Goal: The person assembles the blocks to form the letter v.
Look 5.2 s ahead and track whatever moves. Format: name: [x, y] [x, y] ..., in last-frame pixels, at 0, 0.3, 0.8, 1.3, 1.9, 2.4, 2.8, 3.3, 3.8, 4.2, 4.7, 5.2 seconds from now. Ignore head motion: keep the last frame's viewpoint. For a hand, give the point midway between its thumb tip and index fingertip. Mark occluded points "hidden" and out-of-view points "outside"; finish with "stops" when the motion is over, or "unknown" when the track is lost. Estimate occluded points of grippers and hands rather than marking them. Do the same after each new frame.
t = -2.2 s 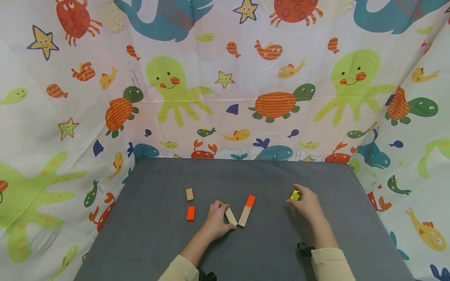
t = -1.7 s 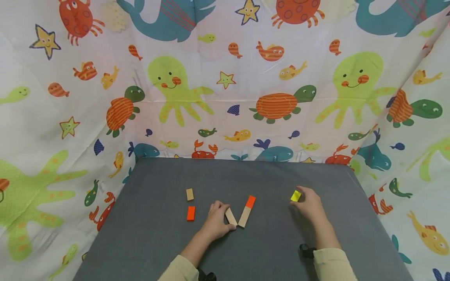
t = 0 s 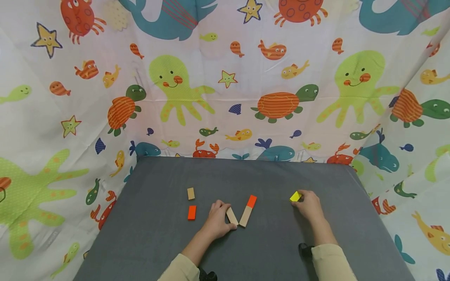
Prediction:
yellow triangular block: [295, 197] [294, 196] [291, 193] [286, 192] [280, 191] [277, 190] [274, 191] [271, 191] [268, 190] [265, 190] [262, 188] [259, 188]
right hand: [297, 197] [296, 196] [293, 194] [287, 193] [282, 192] [278, 191] [275, 191] [272, 191] [269, 190] [266, 190] [263, 189] [261, 189]

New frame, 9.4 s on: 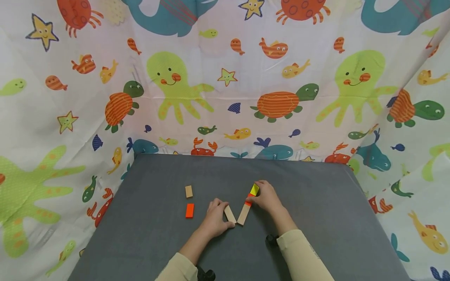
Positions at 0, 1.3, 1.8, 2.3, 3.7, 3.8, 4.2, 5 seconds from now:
left hand: [234, 212] [234, 212] [235, 212] [234, 210] [199, 201] [198, 202] [196, 209] [195, 210]

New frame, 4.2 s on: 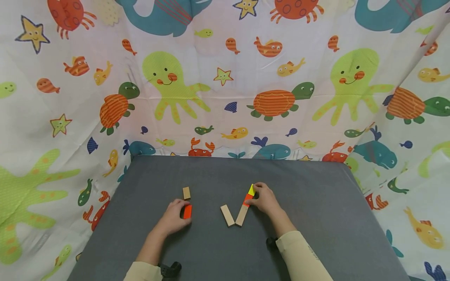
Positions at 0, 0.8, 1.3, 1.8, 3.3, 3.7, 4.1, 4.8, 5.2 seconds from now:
red rectangular block: [187, 212] [188, 211] [196, 209] [203, 206] [213, 198] [215, 197] [218, 196] [221, 198] [221, 199]
left hand: [193, 210] [192, 211] [200, 209] [207, 206] [216, 197] [219, 196] [222, 195] [225, 197] [225, 198]

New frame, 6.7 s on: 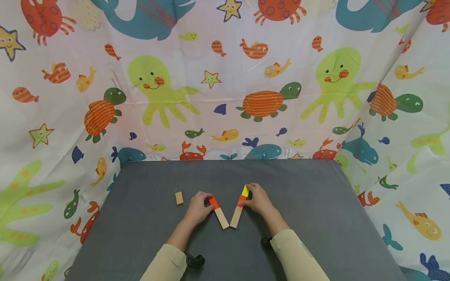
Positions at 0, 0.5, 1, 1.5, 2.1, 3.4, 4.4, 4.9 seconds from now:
short plain wooden block: [179, 197] [179, 197] [179, 197] [180, 198] [180, 198] [182, 199] [190, 198] [194, 196]
left hand: [216, 200] [217, 201] [208, 194] [199, 192] [188, 191] [184, 198] [193, 196] [198, 194]

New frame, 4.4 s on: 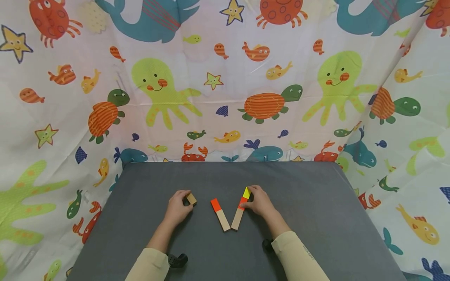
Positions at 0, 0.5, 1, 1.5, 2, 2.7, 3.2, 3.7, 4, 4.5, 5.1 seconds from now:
short plain wooden block: [191, 199] [196, 197] [200, 196] [205, 194] [207, 193] [210, 193] stops
left hand: [194, 197] [199, 195] [202, 195] [207, 192] [210, 192] [214, 191] stops

